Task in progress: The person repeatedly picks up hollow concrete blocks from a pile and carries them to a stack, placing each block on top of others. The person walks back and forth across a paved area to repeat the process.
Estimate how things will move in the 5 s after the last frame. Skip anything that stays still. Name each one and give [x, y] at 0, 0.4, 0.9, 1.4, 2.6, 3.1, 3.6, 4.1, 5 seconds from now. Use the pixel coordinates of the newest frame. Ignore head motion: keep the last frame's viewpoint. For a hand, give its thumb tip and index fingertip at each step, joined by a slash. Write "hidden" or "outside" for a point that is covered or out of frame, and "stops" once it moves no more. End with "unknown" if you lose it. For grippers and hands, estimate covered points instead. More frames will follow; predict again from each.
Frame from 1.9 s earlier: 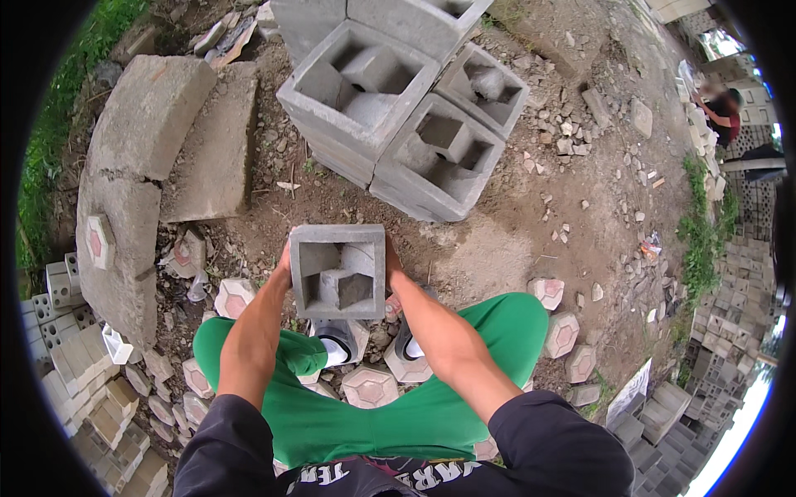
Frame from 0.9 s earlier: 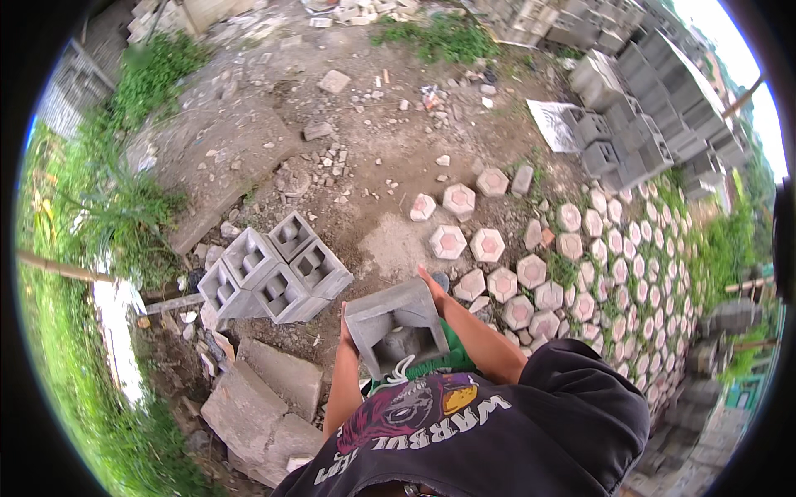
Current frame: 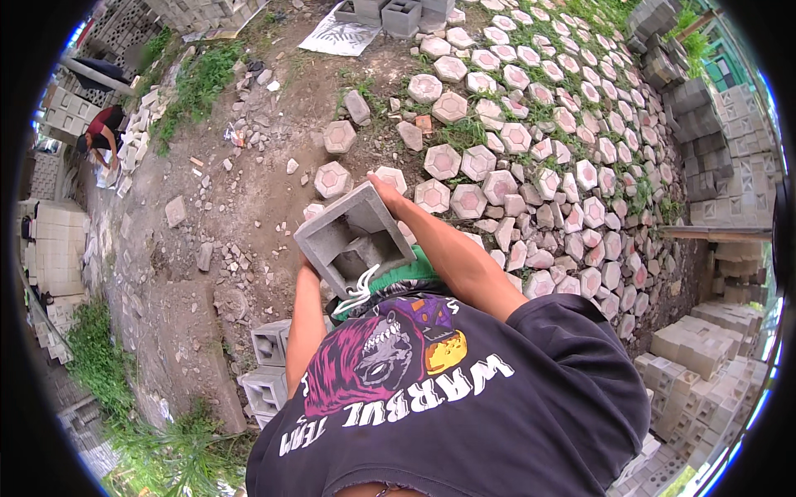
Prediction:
gray square hollow concrete block: [356, 241] [397, 196] [417, 134] [430, 103] [538, 81] [570, 83] [588, 51] [602, 37] [642, 67]
left hand: [306, 225]/[330, 218] [368, 153]/[384, 164] [413, 70]/[429, 101] [439, 56]/[449, 81] [562, 61]/[560, 76] [594, 74]/[590, 85] [601, 35]/[603, 46] [610, 16]/[613, 26] [655, 52]/[653, 62]
right hand: [369, 174]/[361, 191] [451, 156]/[429, 166] [481, 136]/[459, 132] [498, 107]/[468, 101] [579, 115]/[560, 103] [603, 116]/[588, 106] [621, 78]/[604, 69] [628, 59]/[613, 54] [661, 94]/[650, 84]

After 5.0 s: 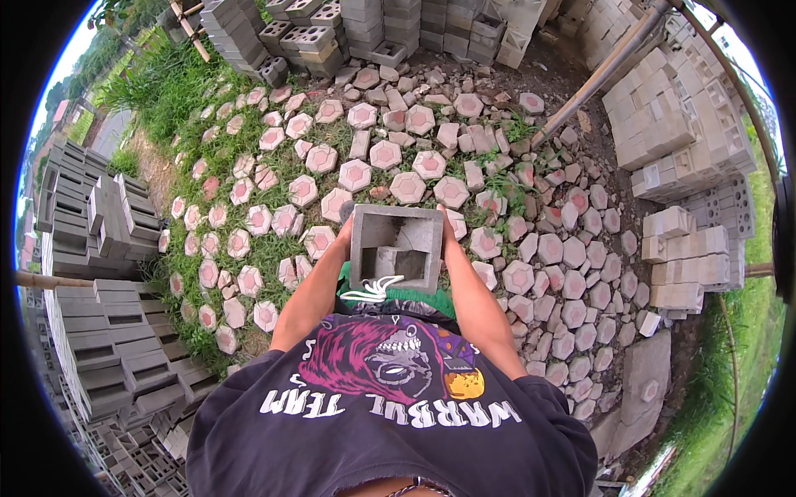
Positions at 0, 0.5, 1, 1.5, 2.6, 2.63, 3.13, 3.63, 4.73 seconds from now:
gray square hollow concrete block: [397, 248] [405, 198] [388, 143] [408, 83] [410, 55] [407, 54] [387, 65] [398, 80] [393, 70]
left hand: [364, 204]/[386, 214] [383, 145]/[403, 162] [371, 111]/[384, 117] [384, 56]/[398, 59] [378, 44]/[391, 50] [374, 44]/[387, 49] [361, 63]/[370, 65] [375, 80]/[383, 85] [374, 63]/[381, 66]
right hand: [441, 204]/[416, 215] [456, 173]/[431, 178] [436, 114]/[411, 120] [437, 57]/[418, 69] [427, 41]/[419, 56] [424, 41]/[417, 56] [399, 54]/[395, 69] [409, 62]/[410, 78] [409, 52]/[404, 63]

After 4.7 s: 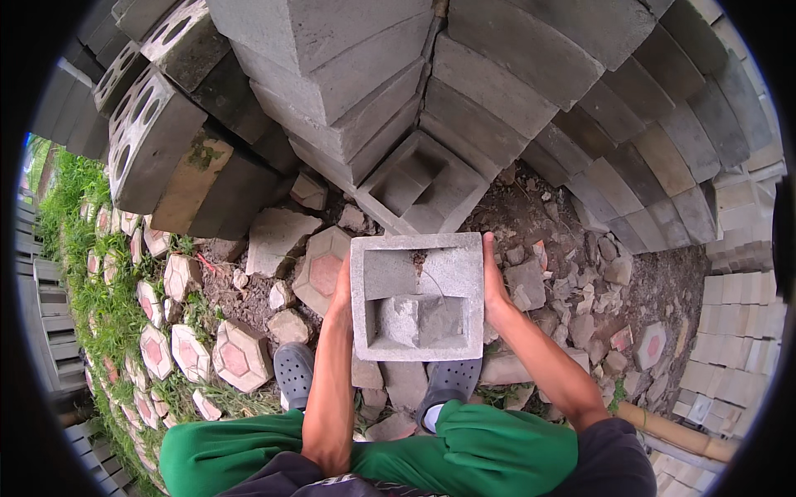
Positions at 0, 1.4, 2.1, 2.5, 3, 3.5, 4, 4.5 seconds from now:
gray square hollow concrete block: [417, 297] [444, 252] [438, 245] [444, 244] [444, 245] [445, 245] [442, 244] [442, 234]
left hand: [353, 244]/[378, 245] [380, 199]/[405, 202] [360, 221]/[371, 232] [367, 221]/[383, 233] [369, 231]/[385, 242] [404, 292]/[381, 252] [396, 282]/[394, 258] [398, 268]/[408, 262]
right hand: [493, 235]/[461, 246] [504, 190]/[468, 198] [498, 185]/[470, 198] [502, 196]/[481, 207] [521, 235]/[494, 225] [513, 237]/[481, 235] [519, 235]/[483, 236] [531, 214]/[493, 225]

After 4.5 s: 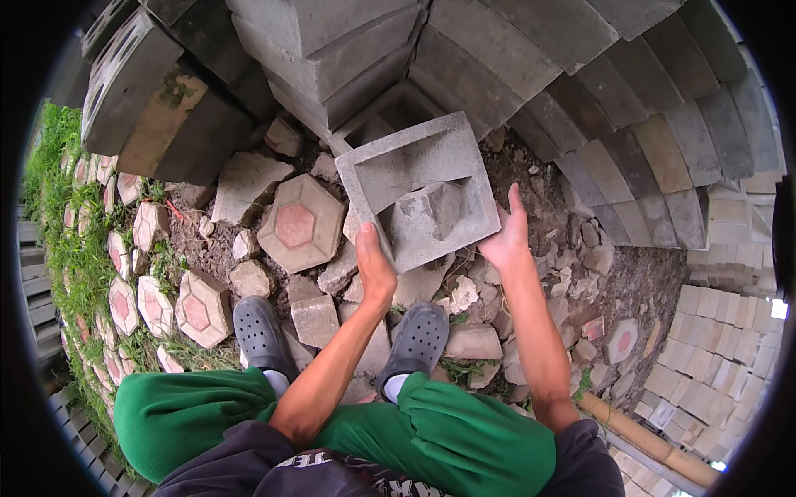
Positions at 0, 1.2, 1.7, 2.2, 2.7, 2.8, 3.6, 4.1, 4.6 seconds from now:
gray square hollow concrete block: [418, 193] [432, 160] [420, 143] [421, 138] [424, 140] [420, 139] [411, 138] [409, 127] [411, 126]
left hand: [367, 224]/[379, 220] [392, 193]/[388, 201] [381, 160]/[357, 177] [389, 128]/[325, 123] [386, 131]/[332, 132] [382, 133]/[328, 137] [314, 149]/[346, 127] [312, 129]/[342, 114] [315, 128]/[339, 116]
right hand: [516, 184]/[474, 191] [506, 181]/[466, 154] [501, 164]/[467, 145] [437, 168]/[479, 154] [434, 187]/[479, 156] [431, 187]/[478, 155] [460, 167]/[469, 165] [455, 157]/[468, 160] [457, 148]/[472, 150]

